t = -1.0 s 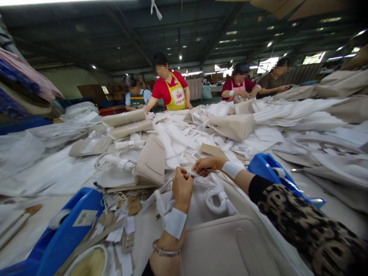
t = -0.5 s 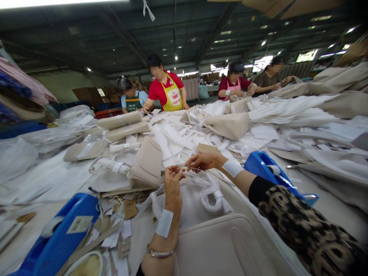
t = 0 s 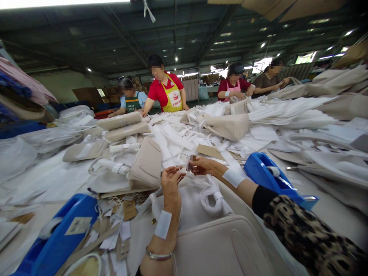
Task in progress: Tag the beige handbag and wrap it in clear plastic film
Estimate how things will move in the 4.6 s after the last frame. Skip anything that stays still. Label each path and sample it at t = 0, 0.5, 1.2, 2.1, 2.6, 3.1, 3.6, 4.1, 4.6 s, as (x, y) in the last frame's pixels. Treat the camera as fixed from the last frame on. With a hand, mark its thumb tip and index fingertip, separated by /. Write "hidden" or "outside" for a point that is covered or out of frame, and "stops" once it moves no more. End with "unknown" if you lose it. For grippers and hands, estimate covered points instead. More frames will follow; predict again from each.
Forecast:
small grey-brown tag: (190, 163) (186, 164) (186, 169) (182, 171) (185, 170) (189, 170) (198, 172) (202, 158) hidden
left hand: (181, 172)/(174, 169) (182, 170)/(177, 168) (176, 169)/(170, 166) (176, 171)/(176, 167) (193, 171)/(186, 168) (182, 172)/(183, 166) (186, 178)/(193, 171) (184, 180)/(190, 171) (183, 180)/(189, 178)
right hand: (188, 163)/(190, 164) (186, 165)/(188, 168) (182, 169)/(188, 169) (184, 173)/(185, 172) (190, 173)/(191, 172) (190, 173)/(189, 173) (203, 172)/(198, 171) (202, 158)/(198, 158) (197, 250)/(187, 246)

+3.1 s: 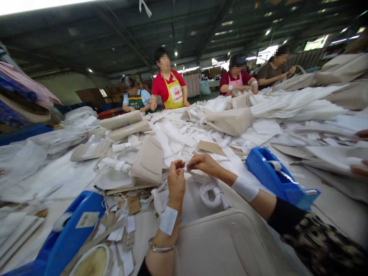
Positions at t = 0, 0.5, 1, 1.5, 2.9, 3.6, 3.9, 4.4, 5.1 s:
small grey-brown tag: (189, 166) (197, 167) (202, 154) hidden hidden hidden hidden hidden hidden
left hand: (182, 168)/(183, 162) (186, 173)/(193, 167) (184, 176)/(191, 167) (183, 176)/(189, 174) (186, 180)/(191, 176) stops
right hand: (190, 169)/(189, 169) (202, 168)/(197, 167) (201, 154)/(198, 154) (196, 241)/(186, 238) unknown

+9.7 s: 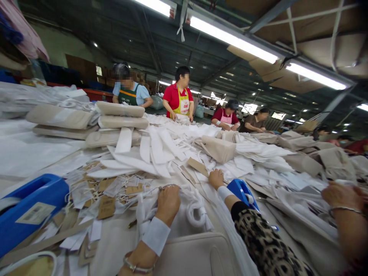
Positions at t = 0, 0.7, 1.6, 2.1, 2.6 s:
translucent white wrapping strip: hidden hidden hidden (194, 193) (185, 190)
left hand: (174, 192)/(177, 192) (173, 192)/(177, 193) (185, 184)/(190, 185) (188, 185)/(192, 184) (182, 180)/(181, 179)
right hand: (209, 176)/(212, 174) (214, 169)/(216, 169) unknown

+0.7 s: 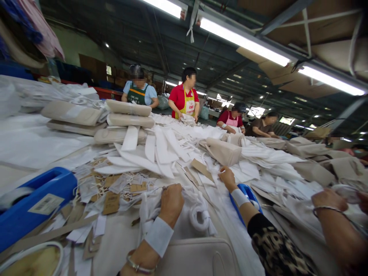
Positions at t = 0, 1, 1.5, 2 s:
translucent white wrapping strip: hidden hidden (199, 195) (190, 191)
left hand: (177, 192)/(181, 193) (190, 185)/(195, 187) (193, 186)/(197, 186) (187, 181)/(185, 179)

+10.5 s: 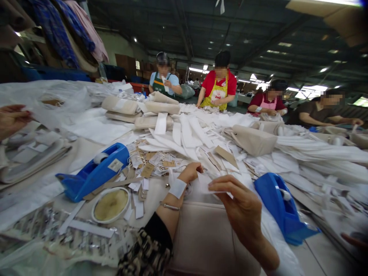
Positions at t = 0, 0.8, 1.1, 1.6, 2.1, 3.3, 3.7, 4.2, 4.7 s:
beige handbag: (204, 232) (204, 232) (204, 232) (204, 232) (204, 232) (204, 232) (204, 232) (204, 240) (208, 236)
translucent white wrapping strip: (206, 184) (200, 221) (202, 220) (206, 221) (209, 239) outside (210, 237) (204, 211) (206, 204)
right hand: (215, 188)/(210, 194) (215, 250)/(203, 250) (216, 256)/(203, 252) (218, 255)/(202, 253) (226, 275)/(211, 270) outside (220, 250)/(217, 257) (210, 215)/(209, 224) (209, 210)/(208, 217)

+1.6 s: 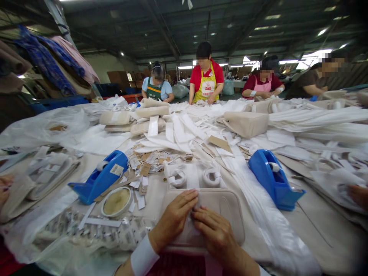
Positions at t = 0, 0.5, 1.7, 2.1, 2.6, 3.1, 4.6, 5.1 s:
translucent white wrapping strip: (194, 201) (198, 214) (206, 272) (197, 212) (192, 193) (195, 187) hidden hidden
left hand: (186, 211)/(201, 201) (199, 225)/(204, 204) (203, 241)/(205, 210) (195, 227)/(204, 207) (186, 217)/(191, 194) (192, 220)/(198, 200) unknown
right hand: (204, 225)/(191, 226) (213, 240)/(199, 238) outside (202, 219)/(200, 225) (199, 196)/(198, 203) (199, 193)/(199, 198) (283, 173)/(283, 168) (310, 200)/(308, 198)

